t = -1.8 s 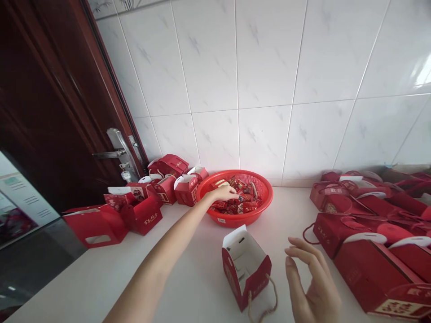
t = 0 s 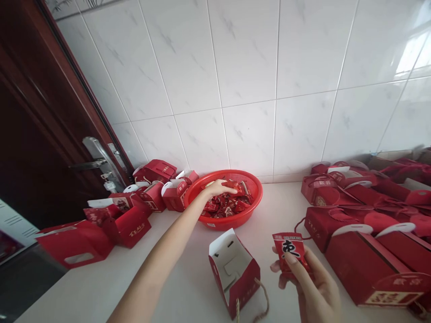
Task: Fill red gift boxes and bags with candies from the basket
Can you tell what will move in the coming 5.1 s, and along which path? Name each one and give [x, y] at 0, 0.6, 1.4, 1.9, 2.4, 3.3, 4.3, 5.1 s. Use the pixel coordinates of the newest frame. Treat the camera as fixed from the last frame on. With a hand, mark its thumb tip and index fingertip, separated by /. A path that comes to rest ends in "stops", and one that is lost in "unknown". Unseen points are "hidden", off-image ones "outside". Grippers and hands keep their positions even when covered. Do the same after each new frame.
small red packet with black character: [290, 251] [286, 247] [286, 255] [295, 255] [297, 257] [296, 261] [298, 264] [300, 265]
large red and gold snack packet: hidden [239, 191] [261, 233] [272, 234] [271, 237] [270, 242] [271, 246] [271, 249]
right hand: [287, 251]/[279, 247] [289, 249]/[278, 244] [286, 250]/[275, 241] [295, 248]/[288, 241] [295, 251]/[291, 241] [295, 252]/[288, 243] [297, 256]/[290, 247] [297, 256]/[292, 247]

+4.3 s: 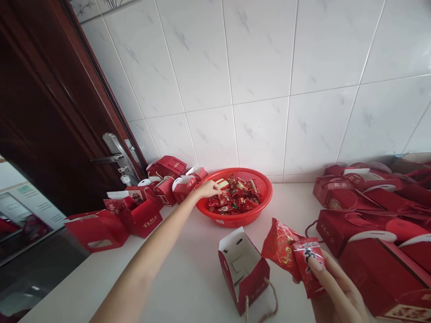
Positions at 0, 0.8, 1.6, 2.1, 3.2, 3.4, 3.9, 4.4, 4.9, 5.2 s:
small red gift box with rope handles: [244, 272] [244, 272] [244, 272] [244, 272] [244, 272] [244, 272] [243, 270] [238, 264] [234, 260] [234, 265]
small red packet with black character: [311, 266] [313, 269] [311, 269] [311, 268] [311, 257] [313, 254] [303, 237] [268, 315] [271, 297] [282, 286]
large red and gold snack packet: [282, 247] [282, 249] [282, 251] [282, 252] [284, 240] [284, 235] [276, 226] outside outside [265, 312]
small orange-red wrapped candy: hidden hidden hidden hidden [240, 243] [242, 257] [235, 237] [233, 229] [237, 233] hidden
left hand: [225, 194]/[221, 198] [223, 207]/[229, 204] [228, 210]/[232, 209] [231, 213]/[232, 210] [248, 238]/[249, 232] [248, 251]/[250, 247] [239, 229]/[239, 231] [232, 221]/[233, 222] [236, 224]/[237, 230] [242, 233]/[243, 233]
right hand: [311, 259]/[302, 248] [310, 258]/[304, 249] [309, 259]/[302, 252] [310, 261]/[301, 252] [309, 248]/[304, 249] [310, 245]/[306, 247] [299, 229]/[298, 237] [263, 320]/[249, 308] [263, 300]/[251, 276] [274, 283]/[261, 264]

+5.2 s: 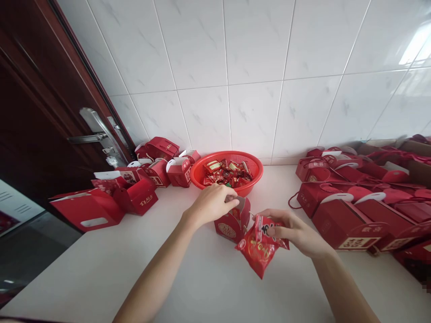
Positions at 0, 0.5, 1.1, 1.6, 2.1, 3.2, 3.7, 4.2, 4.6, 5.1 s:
small red gift box with rope handles: [232, 223] [234, 224] [234, 224] [234, 224] [234, 224] [231, 226] [233, 232] [231, 231] stops
small red packet with black character: [271, 231] [293, 203] [284, 202] [279, 189] [234, 198] hidden hidden hidden hidden hidden
large red and gold snack packet: [258, 249] [276, 205] [265, 200] [232, 189] [210, 221] [227, 189] [228, 201] [230, 212] [230, 220] [232, 218]
left hand: [238, 200]/[238, 202] [237, 194]/[244, 183] [245, 190]/[248, 188] [230, 186]/[232, 170] [207, 217]/[220, 201] [226, 214]/[227, 207] [217, 233]/[231, 205] [219, 233]/[232, 203] [219, 234]/[227, 205] [222, 231]/[230, 198]
right hand: [265, 229]/[254, 220] [291, 197]/[288, 196] [285, 196]/[280, 198] [279, 187]/[276, 190] [236, 197]/[232, 194] [236, 194]/[239, 190] unknown

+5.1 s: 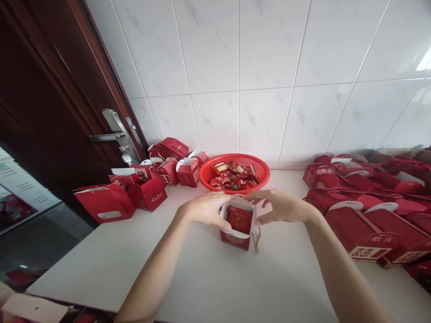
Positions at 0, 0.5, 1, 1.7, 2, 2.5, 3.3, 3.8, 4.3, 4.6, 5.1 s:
small red gift box with rope handles: [237, 229] [239, 225] [238, 225] [238, 226] [238, 227] [239, 227] [240, 228] [245, 233] stops
left hand: [230, 230]/[238, 199] [240, 216]/[245, 202] [234, 213]/[235, 203] [231, 215]/[236, 211] [236, 211]/[237, 215] [237, 213]/[237, 213] [238, 214]/[232, 205] [233, 223]/[229, 209] [224, 225]/[224, 211] [216, 220]/[217, 209] [230, 237]/[229, 235]
right hand: [253, 223]/[239, 200] [243, 215]/[241, 188] [245, 215]/[240, 200] [245, 208]/[243, 208] [244, 211]/[244, 207] [245, 210]/[245, 207] [264, 216]/[258, 208] [259, 213]/[258, 207] [257, 215]/[258, 210] stops

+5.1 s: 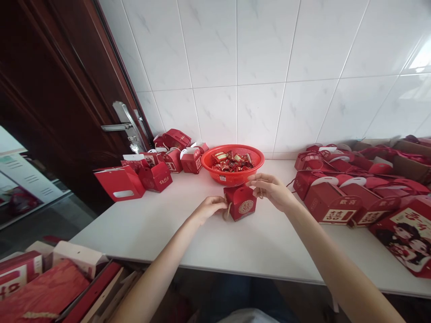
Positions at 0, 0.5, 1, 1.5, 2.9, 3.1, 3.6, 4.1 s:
small red gift box with rope handles: [240, 203] [239, 201] [245, 194] [251, 197] [252, 198] [253, 198] [262, 189] [326, 148]
left hand: [228, 206]/[227, 205] [212, 180]/[216, 181] [246, 169]/[248, 171] [250, 181]/[249, 176] [247, 187]/[249, 184] [252, 190]/[248, 178] [238, 184]/[229, 195] [252, 199]/[240, 207]
right hand: [250, 183]/[250, 181] [253, 174]/[253, 172] [242, 168]/[244, 162] [243, 172]/[247, 166] [245, 173]/[245, 169] [247, 174]/[246, 168] [268, 168]/[257, 164] [355, 101]/[352, 98]

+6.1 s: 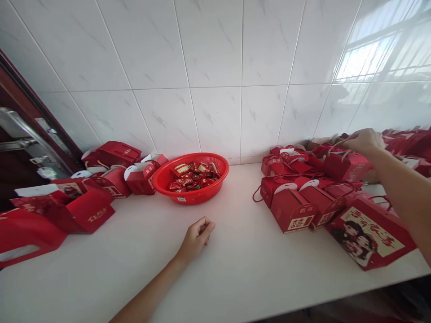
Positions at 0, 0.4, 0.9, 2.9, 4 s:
red gift bag with window: [24, 237] [24, 237] [24, 237] [92, 215] [194, 224]
left hand: [215, 223]/[208, 233] [217, 225]/[211, 234] [190, 216]/[191, 228] [40, 187]/[45, 196] [204, 164]/[208, 164]
right hand: [337, 140]/[345, 143] [290, 140]/[301, 145] [171, 275]/[177, 287] [203, 265]/[200, 271] unknown

